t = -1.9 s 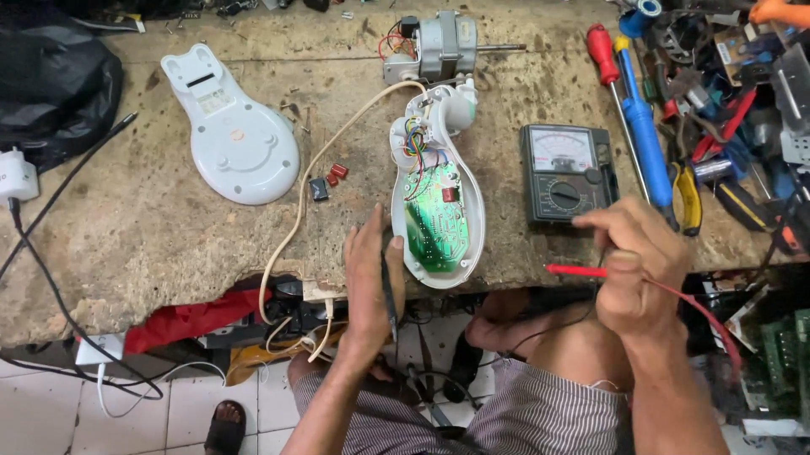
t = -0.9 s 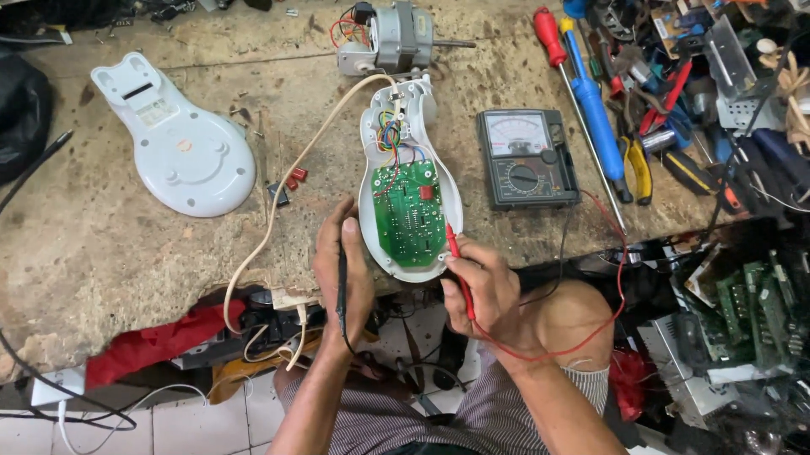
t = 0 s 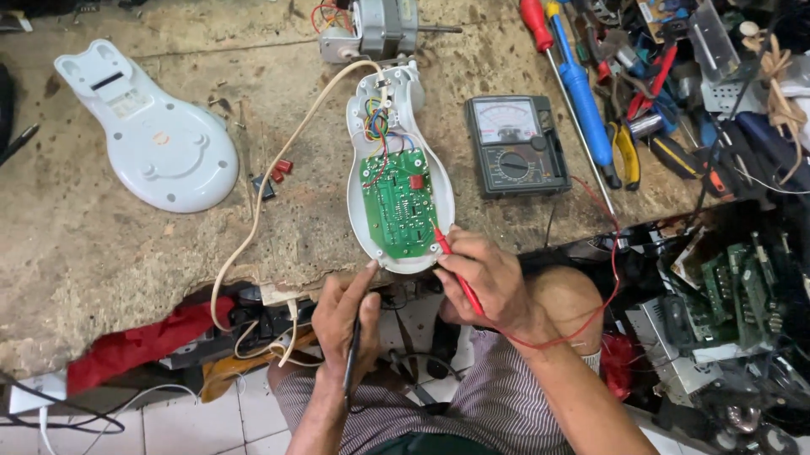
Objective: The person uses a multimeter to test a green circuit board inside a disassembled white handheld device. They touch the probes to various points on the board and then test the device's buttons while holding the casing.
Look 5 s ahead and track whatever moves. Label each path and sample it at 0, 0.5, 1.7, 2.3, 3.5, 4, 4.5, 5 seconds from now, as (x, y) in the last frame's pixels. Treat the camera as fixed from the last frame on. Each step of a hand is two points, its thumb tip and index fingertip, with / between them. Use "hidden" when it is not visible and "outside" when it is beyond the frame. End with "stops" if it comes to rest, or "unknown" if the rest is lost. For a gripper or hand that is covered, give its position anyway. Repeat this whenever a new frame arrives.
red multimeter probe: (458, 272) (458, 270) (461, 246) (455, 243) (455, 239) stops
black multimeter probe: (353, 348) (313, 310) (335, 247) (349, 253) (362, 246) stops
left hand: (371, 297)/(367, 267) (355, 272)/(354, 266) (365, 227)/(369, 217) (377, 232)/(379, 224) (390, 229)/(382, 229) stops
right hand: (442, 273)/(443, 259) (441, 271)/(443, 259) (443, 249)/(448, 239) (442, 243)/(444, 238) (443, 238)/(444, 237) stops

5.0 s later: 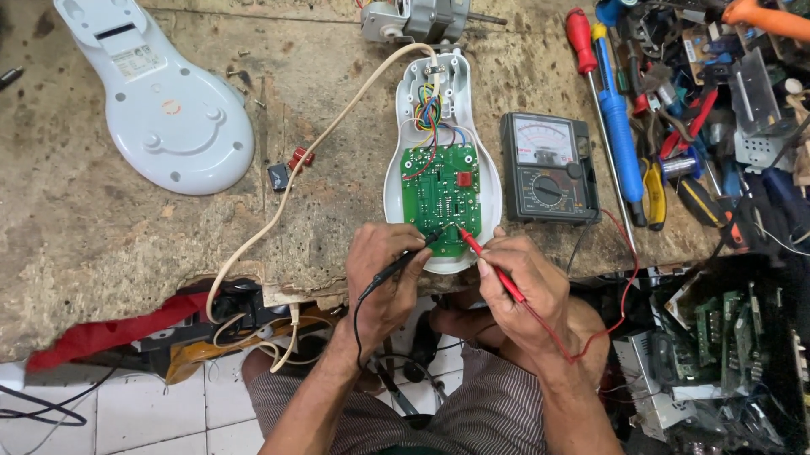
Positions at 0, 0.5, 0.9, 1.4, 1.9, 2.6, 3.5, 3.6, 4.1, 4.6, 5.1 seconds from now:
white fan body with circuit board and motor: (439, 172) (439, 172) (439, 172) (439, 172) (440, 171) (446, 175) (450, 173) (453, 175) (460, 176) stops
red multimeter probe: (491, 263) (492, 263) (491, 263) (491, 263) (496, 265) (502, 269) stops
black multimeter probe: (397, 263) (399, 263) (399, 263) (399, 262) (377, 256) (347, 229) (370, 244) (372, 245) (390, 256) (409, 263) (410, 267)
left hand: (429, 248)/(421, 245) (429, 249)/(422, 246) (429, 249)/(423, 245) (432, 250)/(423, 246) (399, 242)/(397, 241) (360, 222)/(362, 221) (390, 239)/(387, 239) (392, 241)/(389, 238) (419, 250)/(416, 245) (434, 255)/(428, 255) (436, 256)/(429, 256)
right hand: (481, 261)/(480, 258) (481, 259)/(481, 258) (481, 260)/(480, 259) (480, 259)/(480, 258) (488, 269)/(488, 256) (502, 273)/(498, 261) (514, 275)/(506, 265) (514, 274)/(506, 267) (505, 275)/(503, 265) stops

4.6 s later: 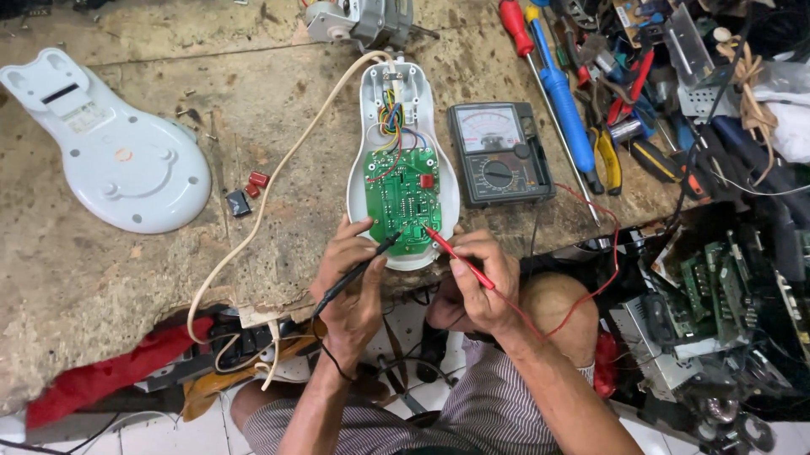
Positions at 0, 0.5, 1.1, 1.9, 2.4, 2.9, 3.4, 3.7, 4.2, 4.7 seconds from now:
black multimeter probe: (361, 265) (361, 269) (361, 273) (370, 273) (374, 268) (375, 269) (377, 270) stops
left hand: (384, 254)/(377, 254) (385, 255)/(377, 256) (386, 258)/(378, 258) (396, 258)/(388, 256) (399, 257)/(391, 254) stops

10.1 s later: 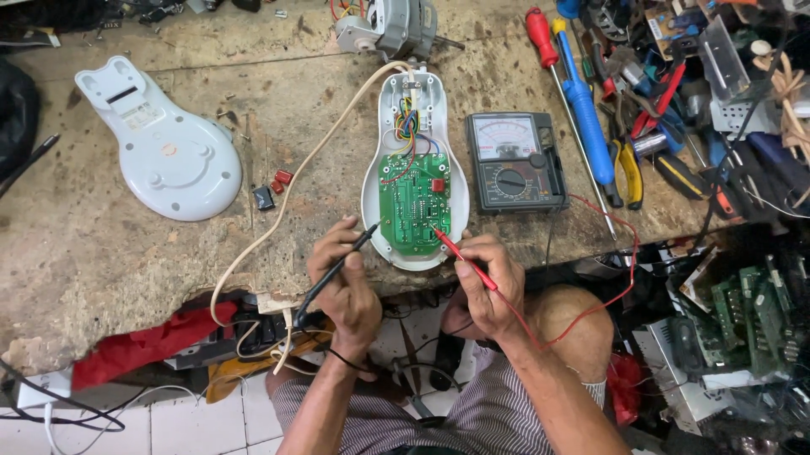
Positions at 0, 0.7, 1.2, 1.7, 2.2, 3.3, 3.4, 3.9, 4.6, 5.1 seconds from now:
white fan body with circuit board and motor: (414, 178) (407, 178) (396, 181) (395, 179) (390, 172) (371, 133) (371, 123) (357, 155) (360, 168) (360, 172)
red multimeter probe: (464, 259) (461, 260) (453, 261) (476, 271) (496, 258) (507, 248) (510, 241) (489, 221) (448, 214) (443, 222)
black multimeter probe: (339, 264) (338, 312) hidden hidden hidden hidden hidden hidden hidden hidden
left hand: (350, 252)/(353, 247) (347, 293)/(363, 285) (382, 406)/(427, 374) (354, 164)/(320, 142) (419, 95)/(340, 88) (350, 61)/(335, 75) (342, 68)/(339, 77) (337, 119)/(330, 106) (339, 149)/(333, 105) (329, 150)/(333, 100)
right hand: (465, 263)/(464, 257) (458, 266)/(460, 254) (450, 267)/(453, 255) (476, 282)/(472, 266) (496, 266)/(493, 248) (509, 256)/(502, 236) (510, 252)/(504, 230) (483, 248)/(472, 207) (399, 307)/(430, 191) (395, 311)/(425, 204)

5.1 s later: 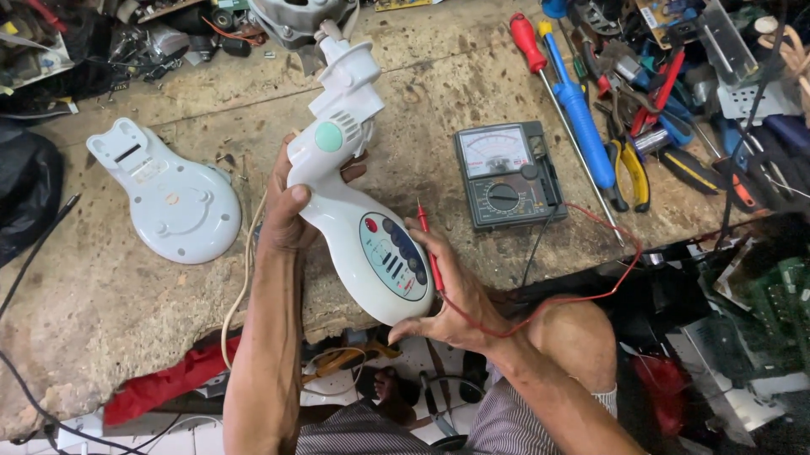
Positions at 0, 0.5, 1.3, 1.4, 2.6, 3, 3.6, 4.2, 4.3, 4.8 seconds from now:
red multimeter probe: (430, 249) (425, 257) (411, 252) stops
left hand: (305, 194)/(309, 142) (284, 189)/(314, 134) (292, 187)/(320, 138) (292, 189)/(320, 138) (299, 188)/(318, 136) stops
right hand: (388, 344)/(411, 232) (383, 345)/(404, 241) (383, 346)/(386, 244) stops

